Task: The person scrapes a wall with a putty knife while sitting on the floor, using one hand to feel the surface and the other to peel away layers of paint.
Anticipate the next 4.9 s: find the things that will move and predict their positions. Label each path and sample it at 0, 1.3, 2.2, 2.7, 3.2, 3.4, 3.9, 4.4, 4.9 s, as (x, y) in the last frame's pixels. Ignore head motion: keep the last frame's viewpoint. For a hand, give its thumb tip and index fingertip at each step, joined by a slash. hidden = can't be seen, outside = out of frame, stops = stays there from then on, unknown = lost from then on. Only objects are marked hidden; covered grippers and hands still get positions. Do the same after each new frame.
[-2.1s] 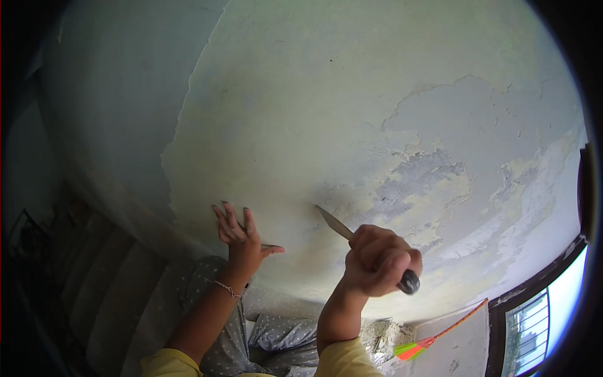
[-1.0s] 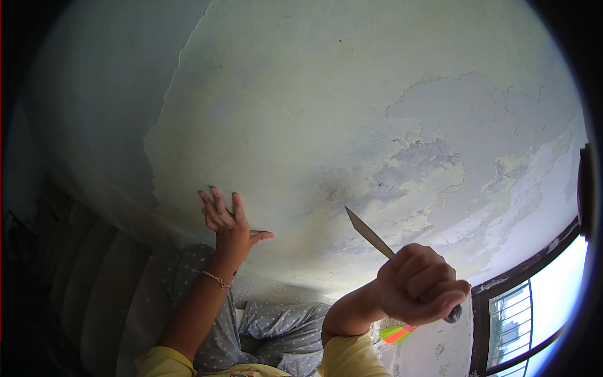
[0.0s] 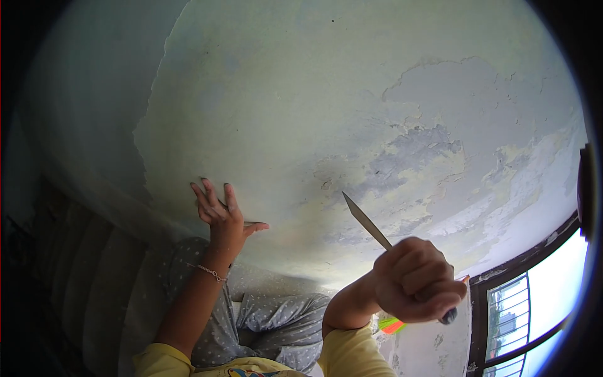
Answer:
putty knife with dark handle: (387, 246) (371, 219) (367, 219) (394, 254) (376, 222) (364, 217) (369, 240) (357, 215) (354, 214)
right hand: (451, 295)/(421, 285) (429, 250)/(403, 252) (424, 252)/(397, 254) (464, 315)/(436, 300) (438, 254)/(411, 260) (423, 242)/(396, 250) (428, 287)/(402, 285) (415, 233)/(394, 245) (405, 245)/(384, 252)

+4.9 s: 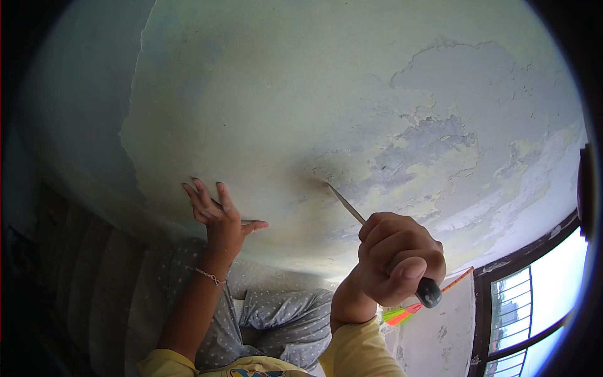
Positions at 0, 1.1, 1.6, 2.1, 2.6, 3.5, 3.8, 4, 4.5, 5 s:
putty knife with dark handle: (363, 221) (372, 233) (397, 236) (373, 220) (349, 216) (329, 213) (329, 214) (336, 204) (345, 220) (353, 256)
right hand: (421, 261)/(395, 264) (433, 291)/(405, 275) (480, 292)/(443, 281) (454, 256)/(422, 266) (416, 213)/(393, 229) (402, 219)/(384, 242) (412, 238)/(386, 249) (428, 196)/(398, 225) (427, 251)/(400, 263) (459, 331)/(417, 323)

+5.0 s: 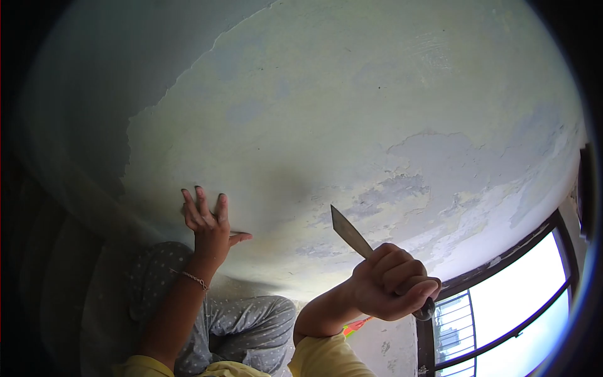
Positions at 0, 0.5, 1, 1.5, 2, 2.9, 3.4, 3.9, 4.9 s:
putty knife with dark handle: (368, 254) (356, 239) (347, 227) (357, 233) (351, 240) (276, 231) (311, 214) (322, 207) (321, 208)
right hand: (431, 282)/(404, 289) (412, 254)/(391, 265) (408, 241)/(381, 255) (414, 251)/(386, 263) (404, 264)/(381, 274) (233, 263)/(231, 229) (226, 256)/(236, 244) (267, 252)/(270, 240) (248, 273)/(242, 253)

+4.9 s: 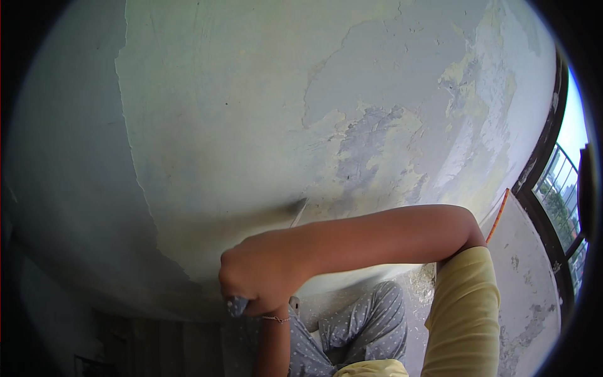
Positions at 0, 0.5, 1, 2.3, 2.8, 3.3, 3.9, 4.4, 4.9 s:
putty knife with dark handle: (295, 221) (243, 256) (413, 257) (408, 320) (408, 321) (415, 321) (438, 288) (398, 332) (415, 325)
left hand: (287, 256)/(254, 248) (299, 260)/(264, 248) (286, 247)/(252, 230) (231, 328)/(215, 320) (288, 324)/(275, 308) (306, 345)/(304, 338) (312, 368)/(305, 373) outside outside
right hand: (253, 309)/(249, 295) (256, 287)/(265, 275) (388, 260)/(403, 273) (415, 289)/(419, 298) (411, 293)/(415, 300) (418, 297)/(421, 303) (448, 258)/(450, 266) (406, 299)/(409, 306) (428, 294)/(429, 303)

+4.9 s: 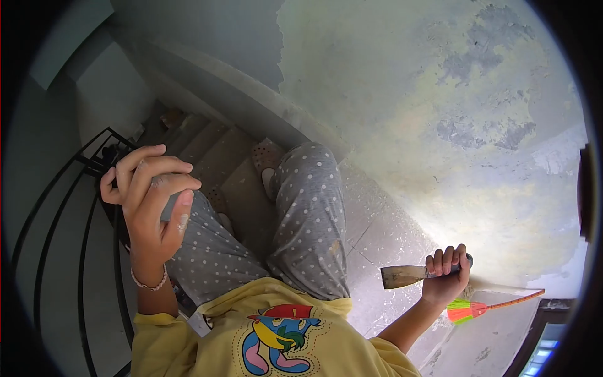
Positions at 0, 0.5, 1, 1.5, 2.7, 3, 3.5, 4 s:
putty knife with dark handle: (424, 272) (417, 282) (416, 288) (421, 288) (506, 313) (493, 278) (507, 186) (503, 112)
left hand: (187, 187)/(189, 184) (220, 167)/(221, 166) (206, 137)/(206, 133) (251, 131)/(251, 131) unknown
right hand: (466, 250)/(457, 263) (452, 263)/(445, 274) (446, 267)/(441, 277) (456, 261)/(444, 270) (511, 300)/(499, 308) (492, 264)/(492, 275) (470, 225)/(482, 212) (479, 133)/(487, 121)

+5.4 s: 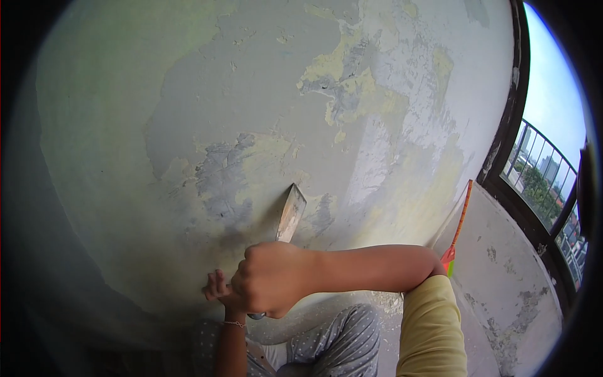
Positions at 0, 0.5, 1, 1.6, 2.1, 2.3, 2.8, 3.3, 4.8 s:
putty knife with dark handle: (284, 236) (284, 230) (283, 283) (282, 276) (273, 263) (290, 216) (296, 215) (283, 240) (312, 204)
right hand: (261, 314)/(256, 300) (252, 307)/(243, 294) (258, 322)/(256, 311) (258, 329)/(259, 320) (245, 321)/(245, 308) (244, 288)/(252, 278) (254, 299)/(255, 291) (239, 294)/(254, 287) (253, 291)/(269, 283)

